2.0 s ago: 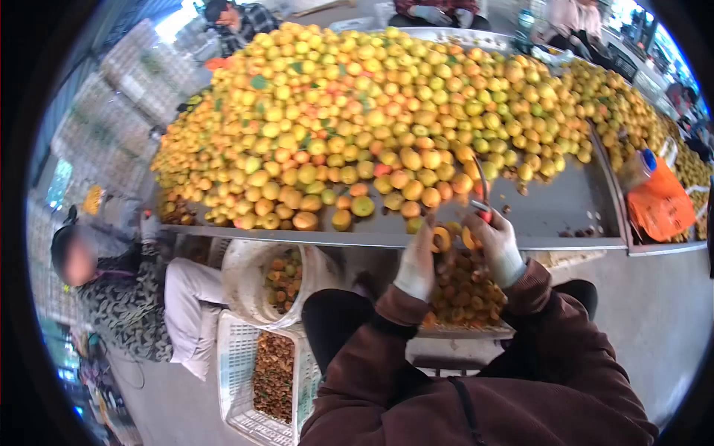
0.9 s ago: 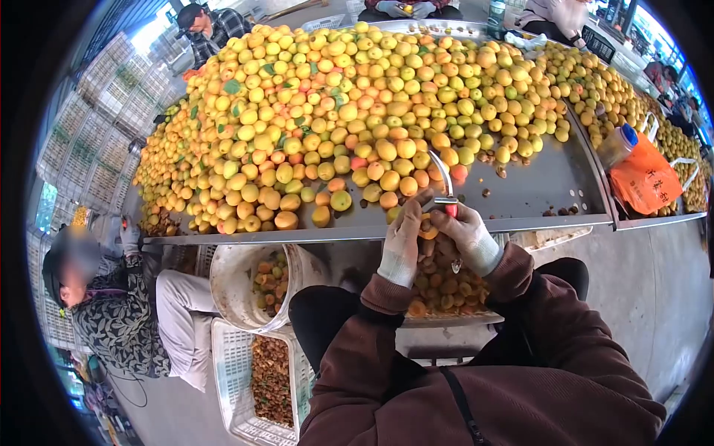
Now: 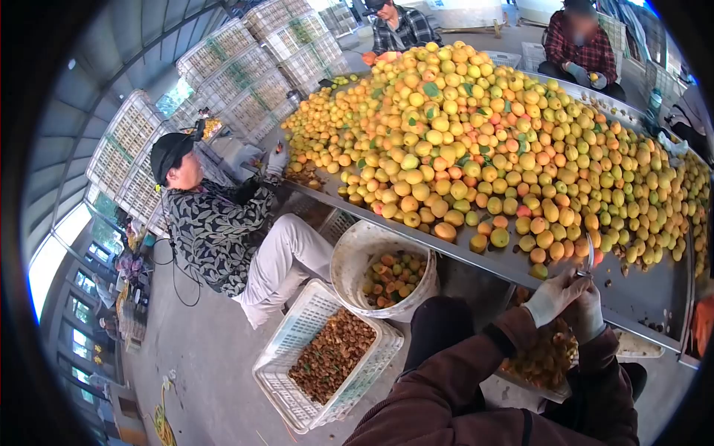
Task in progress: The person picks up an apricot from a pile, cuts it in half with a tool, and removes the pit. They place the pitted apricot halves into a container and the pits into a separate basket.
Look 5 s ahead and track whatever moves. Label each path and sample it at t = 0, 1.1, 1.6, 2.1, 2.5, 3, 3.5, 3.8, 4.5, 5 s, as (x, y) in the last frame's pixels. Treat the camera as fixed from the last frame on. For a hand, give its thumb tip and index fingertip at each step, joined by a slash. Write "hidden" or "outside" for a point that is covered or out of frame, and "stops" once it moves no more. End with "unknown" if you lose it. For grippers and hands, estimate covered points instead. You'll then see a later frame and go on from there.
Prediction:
curved knife with red handle: (587, 268) (600, 285) (590, 274) (593, 277) (597, 277) (587, 274) (586, 276) stops
green-yellow apricot: (539, 271) (568, 266) (580, 274) (580, 276) (584, 276) (577, 272) (580, 262) (587, 265) (579, 261) (584, 259)
left hand: (582, 284)/(584, 279) (563, 252)/(571, 260) (577, 262)/(583, 259) (581, 270)/(581, 267) (586, 277)/(583, 265) (584, 279)/(574, 257) (579, 263)/(575, 247) (590, 265)/(584, 249) (575, 251)/(580, 252) (588, 257)/(583, 243)
right hand: (573, 283)/(570, 279) (598, 293)/(586, 292) (590, 283)/(580, 286) (593, 285)/(585, 289) (596, 284)/(591, 290) (587, 280)/(589, 284) (585, 284)/(582, 286) (580, 289)/(584, 285) (573, 290)/(582, 280) (578, 287)/(583, 279)

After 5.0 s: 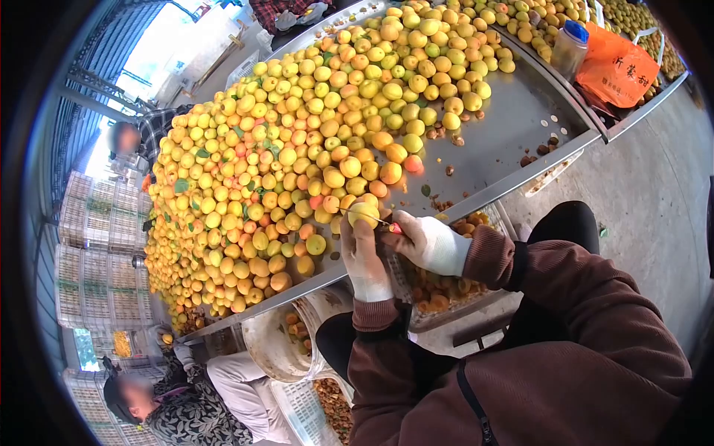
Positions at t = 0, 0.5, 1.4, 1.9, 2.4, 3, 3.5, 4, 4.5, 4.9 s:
curved knife with red handle: (386, 224) (384, 226) (392, 192) (399, 190) (406, 192) (394, 220) (430, 165) (406, 194) (416, 158) (429, 168)
green-yellow apricot: (363, 215) (360, 217) (378, 225) hidden hidden hidden (416, 248) (416, 249) (404, 231) (410, 231)
left hand: (359, 216)/(355, 197) (346, 219)/(362, 205) (345, 219)/(370, 195) (393, 213)/(400, 207) (395, 216)/(400, 214) (397, 224)/(420, 211) (402, 231)/(426, 233) (424, 244)/(421, 228) (391, 233)/(407, 226) (399, 231)/(410, 224)
right hand: (389, 238)/(391, 222) (388, 244)/(391, 226) (394, 210)/(406, 202) (398, 201)/(406, 204) (403, 205)/(407, 207) (405, 232)/(416, 220) (425, 183)/(420, 190) (400, 211)/(403, 215) (399, 172)/(405, 186) (397, 182)/(405, 199)

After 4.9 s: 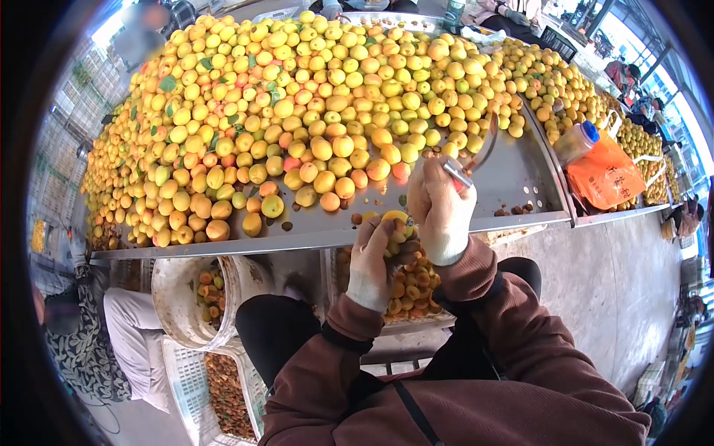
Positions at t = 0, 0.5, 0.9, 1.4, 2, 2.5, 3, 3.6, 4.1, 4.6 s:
curved knife with red handle: (462, 171) (451, 155) (457, 149) (401, 191) (463, 156) (416, 167) (416, 180) (421, 178) (412, 182) (398, 182)
green-yellow apricot: (396, 226) (389, 222) (396, 219) (399, 219) (403, 220) (399, 206) (397, 219) (391, 206) (386, 214) (378, 210)
left hand: (386, 221)/(397, 220) (386, 221)/(395, 218) (388, 217)/(400, 215) (382, 217)/(386, 210) (392, 209)/(404, 217) (387, 198)/(393, 194) (410, 212)/(404, 194) (404, 208)/(397, 188) (400, 209)/(397, 190) (388, 197)/(381, 190)
right hand: (426, 170)/(424, 189) (426, 149)/(428, 178) (431, 150)/(435, 169) (381, 192)/(388, 199) (440, 151)/(445, 172) (414, 171)/(411, 181) (409, 187)/(400, 189) (412, 184)/(402, 183) (403, 184)/(387, 192) (387, 186)/(382, 189)

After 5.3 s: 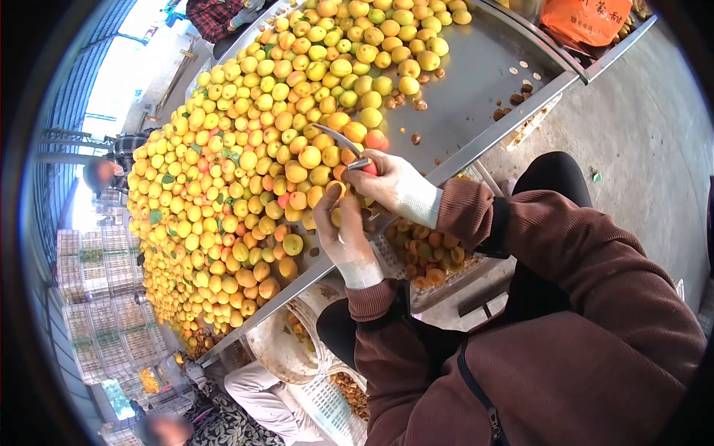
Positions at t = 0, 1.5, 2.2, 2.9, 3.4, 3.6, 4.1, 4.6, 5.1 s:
curved knife with red handle: (360, 159) (377, 179) (383, 167) (376, 163) (378, 194) (394, 179) (387, 181) (372, 212) (364, 228)
green-yellow apricot: (339, 215) (378, 223) (360, 218) (372, 202) (389, 228) (422, 239) hidden hidden hidden
small orange apricot: (330, 212) (330, 212) (330, 212) (330, 212) (330, 212) (330, 212) (331, 210) (336, 239) (338, 244)
left hand: (342, 199)/(339, 190) (388, 215)/(371, 199) (374, 199)/(360, 192) (301, 202)/(311, 192) (374, 220)/(380, 200) (414, 239)/(406, 218) (339, 211)/(319, 201) (308, 255)/(335, 215) (323, 266)/(335, 221)
right hand: (347, 177)/(354, 181) (375, 188)/(380, 217) (369, 173)/(366, 187) (358, 173)/(363, 183) (374, 213)/(378, 199) (392, 196)/(396, 188) (385, 196)/(382, 199) (387, 232)/(375, 237) (373, 249)/(373, 246)

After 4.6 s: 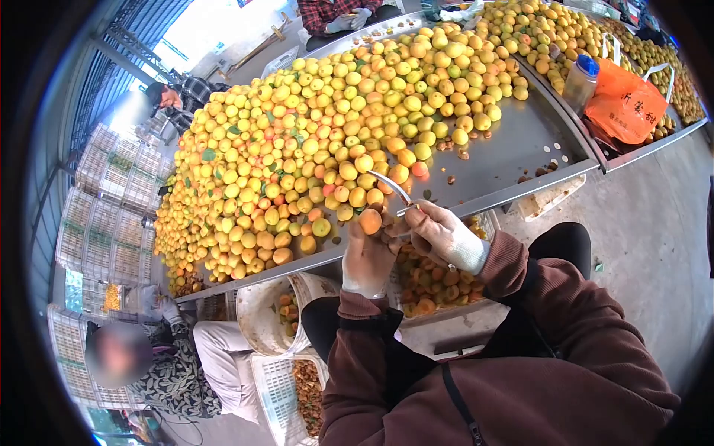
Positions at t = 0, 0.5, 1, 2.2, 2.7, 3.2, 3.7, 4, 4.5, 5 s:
curved knife with red handle: (407, 204) (395, 218) (393, 212) (393, 217) (389, 219) (387, 218) (382, 226) (377, 233) (398, 198) (390, 227)
small orange apricot: (370, 221) (369, 224) (375, 225) (374, 210) (372, 209) (366, 211) (356, 220) (344, 227) hidden hidden
left hand: (348, 221)/(377, 203) (356, 232)/(375, 206) (364, 229)/(378, 211) (371, 215)/(370, 193) (365, 210)/(372, 197) (362, 212)/(378, 207) (356, 220)/(368, 214) (333, 228)/(360, 216) (391, 223)/(399, 213) (380, 229)/(400, 232)
right hand: (414, 217)/(401, 226) (397, 233)/(395, 235) (392, 219)/(393, 223) (390, 229)/(399, 221) (388, 235)/(395, 223) (390, 234)/(396, 222) (387, 242)/(384, 218) (385, 244)/(388, 229) (395, 203)/(403, 209) (387, 239)/(389, 227)

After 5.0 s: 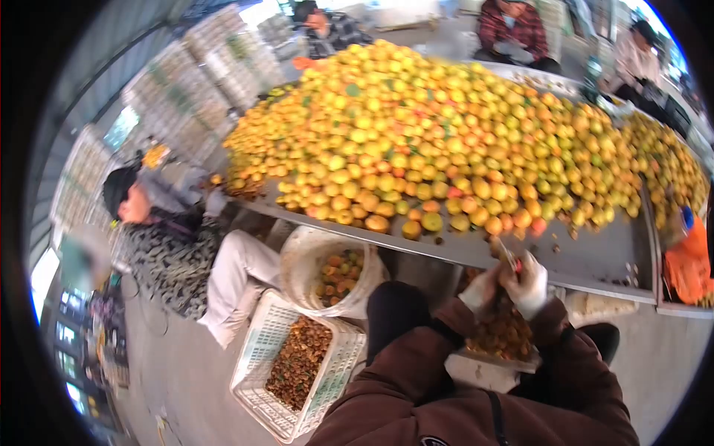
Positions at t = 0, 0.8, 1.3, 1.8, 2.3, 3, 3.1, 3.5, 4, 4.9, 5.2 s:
curved knife with red handle: (513, 261) (537, 241) (536, 236) (543, 242) (538, 254) (549, 253) (549, 252) (562, 245) (539, 249) (536, 247) (527, 246)
brownish-yellow apricot: hidden hidden hidden hidden (517, 256) (509, 255) (509, 255) (534, 248) (519, 245) (518, 247) (511, 246)
left hand: (503, 257)/(516, 270) (514, 259)/(517, 256) (508, 250)/(514, 245) (527, 265)/(530, 253) (505, 256)/(505, 252) (516, 258)/(502, 248) (517, 256)/(503, 249) (528, 245)/(534, 236) (510, 238)/(525, 239) (517, 250)/(520, 237) (515, 249)/(513, 236)
right hand: (505, 270)/(512, 261) (529, 249)/(523, 250) (533, 248)/(524, 253) (536, 252)/(527, 253) (528, 263)/(530, 269) (543, 263)/(547, 269) (544, 263)/(546, 269) (562, 256)/(547, 258) (538, 257)/(527, 257) (531, 257)/(521, 255) (521, 251)/(513, 253)

